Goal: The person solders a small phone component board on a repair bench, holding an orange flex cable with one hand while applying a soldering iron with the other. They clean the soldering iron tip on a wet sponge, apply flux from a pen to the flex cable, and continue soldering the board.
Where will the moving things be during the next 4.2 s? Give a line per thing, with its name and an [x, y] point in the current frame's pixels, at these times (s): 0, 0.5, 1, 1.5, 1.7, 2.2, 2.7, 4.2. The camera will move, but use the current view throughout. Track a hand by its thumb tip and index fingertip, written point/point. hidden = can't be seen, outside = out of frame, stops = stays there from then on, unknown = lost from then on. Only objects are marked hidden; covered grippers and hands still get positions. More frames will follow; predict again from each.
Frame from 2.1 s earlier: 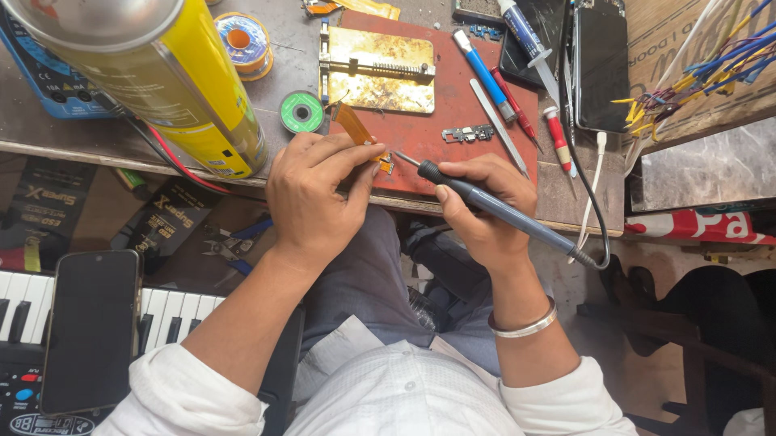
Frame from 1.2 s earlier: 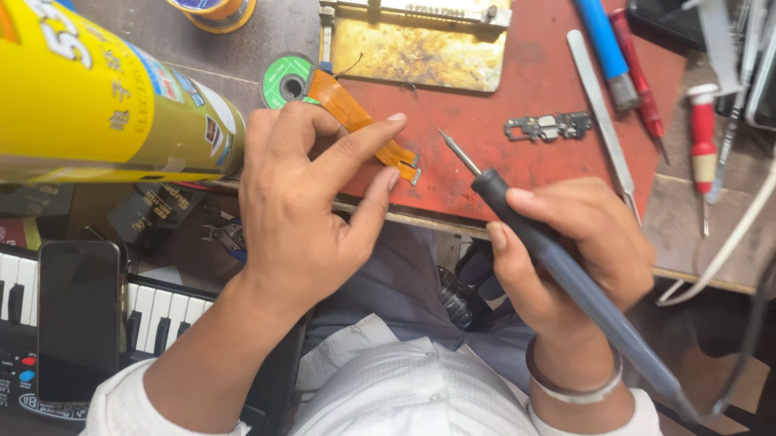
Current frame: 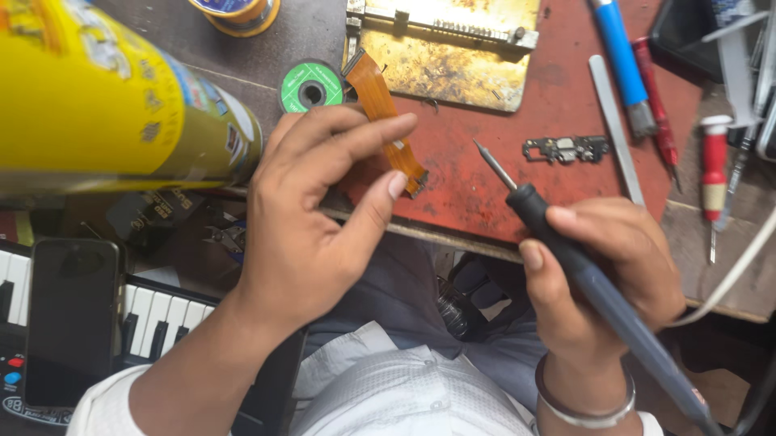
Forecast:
grey-blue soldering iron: [588, 281] [597, 272] [626, 255] [594, 244] [590, 242] [565, 300] [562, 302] [570, 292]
orange flex cable: [386, 119] [395, 122] [397, 121] [394, 115] [390, 112] [370, 125] stops
left hand: [397, 187]/[403, 130] [395, 167]/[408, 137] [405, 162]/[413, 148] [399, 156]/[413, 137] [402, 151]/[411, 134] [396, 162]/[398, 144] [396, 168]/[399, 150] [392, 170]/[402, 152]
right hand: [528, 240]/[560, 221] [520, 226]/[550, 203] [529, 230]/[533, 190] [511, 215]/[514, 187] [504, 213]/[509, 185] [488, 246]/[505, 223] [480, 243]/[499, 219] [486, 235]/[505, 209]

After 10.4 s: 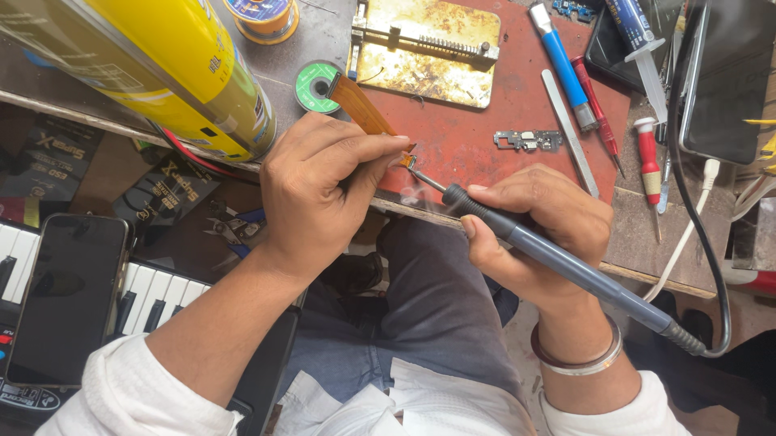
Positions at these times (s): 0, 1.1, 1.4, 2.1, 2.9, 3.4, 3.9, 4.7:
grey-blue soldering iron: [547, 253] [548, 252] [571, 238] [576, 210] [582, 241] [586, 239] [578, 237] [622, 210]
orange flex cable: [370, 117] [371, 116] [372, 108] [397, 109] [413, 109] [417, 109] [420, 109] [413, 107]
left hand: [393, 153]/[399, 138] [393, 153]/[399, 138] [393, 146]/[396, 131] [401, 150]/[411, 136] [407, 160]/[412, 145] [407, 166]/[416, 143] [404, 163]/[413, 147] [407, 155]/[415, 134]
right hand: [469, 217]/[482, 186] [469, 212]/[485, 188] [497, 194]/[509, 177] [513, 160]/[522, 145] [527, 208]/[553, 192] [534, 223]/[551, 205] [530, 222]/[549, 197] [571, 175]/[592, 161]

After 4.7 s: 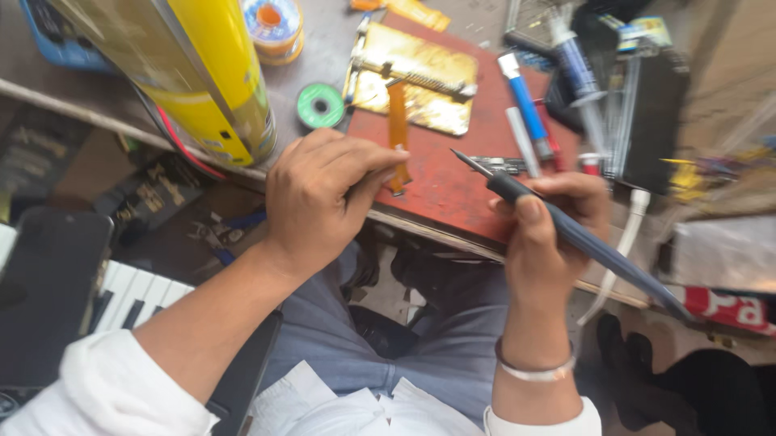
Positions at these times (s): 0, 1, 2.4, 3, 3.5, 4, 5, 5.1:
grey-blue soldering iron: [570, 230] outside outside stops
flux syringe with blue label: [580, 79] [580, 79] [603, 81] [495, 232] [490, 244] [480, 247] [473, 248] [473, 248]
right hand: [529, 199]/[546, 189] outside [588, 102]/[619, 79] [502, 257]/[519, 235] [494, 269]/[508, 245] [484, 266]/[494, 245] [478, 267]/[488, 247] [477, 267]/[486, 247]

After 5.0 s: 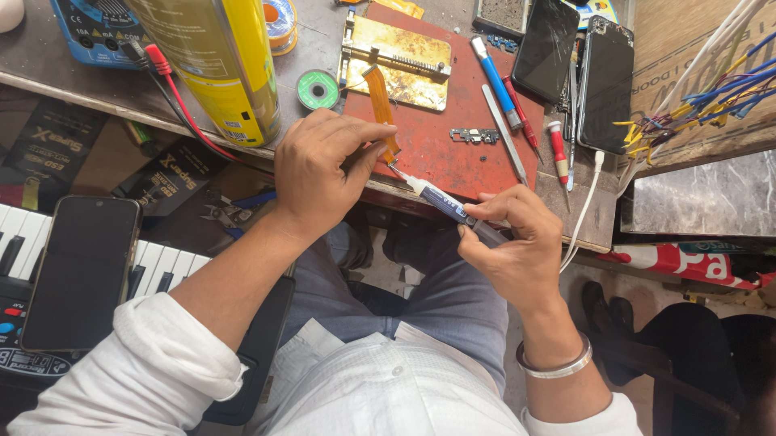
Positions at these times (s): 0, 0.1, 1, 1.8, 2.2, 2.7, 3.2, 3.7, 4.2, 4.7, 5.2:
orange flex cable: [383, 111] [383, 111] [382, 110] [376, 107] [359, 99] [354, 107] [372, 109] stops
flux syringe with blue label: [457, 211] [457, 211] [483, 190] [546, 17] [544, 29] [543, 39] stops
left hand: [382, 148]/[389, 130] [382, 148]/[389, 130] [379, 147]/[388, 129] [375, 136]/[379, 118] [361, 121]/[363, 99] [358, 123]/[358, 107] [350, 184]/[355, 170] [320, 222]/[318, 187] [311, 97]/[318, 31] [306, 44]/[303, 32] [357, 29]/outside
right hand: [463, 229]/[470, 210] [462, 229]/[469, 210] [490, 213]/[504, 195] [538, 20]/[562, 10] [532, 45]/[564, 25] [504, 209]/[512, 202] [497, 253]/[501, 241] [474, 250]/[477, 235] [467, 271]/[470, 259] [469, 274]/[469, 263] [471, 276]/[468, 264]

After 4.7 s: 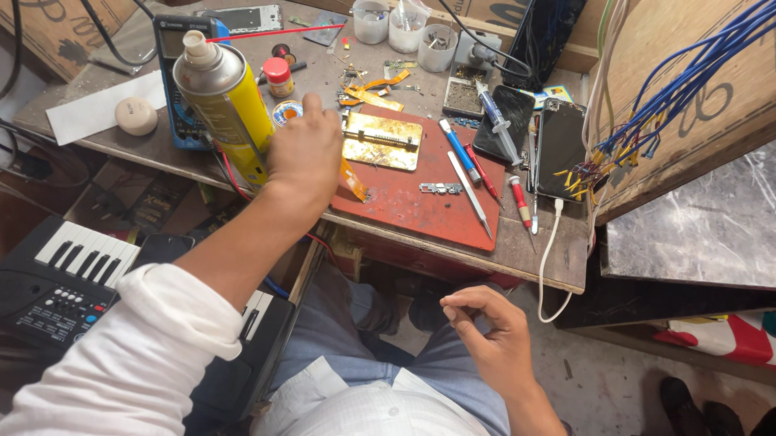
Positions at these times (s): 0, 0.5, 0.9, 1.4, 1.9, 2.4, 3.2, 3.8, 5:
grey-blue soldering iron: [485, 53] [485, 53] [485, 53] [485, 53] [506, 51] [455, 214] [424, 214] stops
green solder wick spool: hidden hidden [328, 205] [338, 216] [348, 228] [348, 232] [340, 241] hidden [344, 228]
left hand: [321, 137]/[320, 130] [348, 124]/[356, 97] [347, 208]/[347, 188] [363, 201]/[354, 200] [365, 217]/[355, 217] [367, 221]/[354, 229] [371, 236]/[369, 246] [381, 241]/[375, 227] [361, 223]/[353, 225]
right hand: [451, 316]/[447, 303] [452, 318]/[445, 303] [464, 276]/[459, 265] [465, 83]/[487, 66] [490, 24]/[490, 42] [439, 216]/[448, 194] [402, 231]/[404, 204] [401, 231]/[406, 208] [408, 231]/[408, 209]

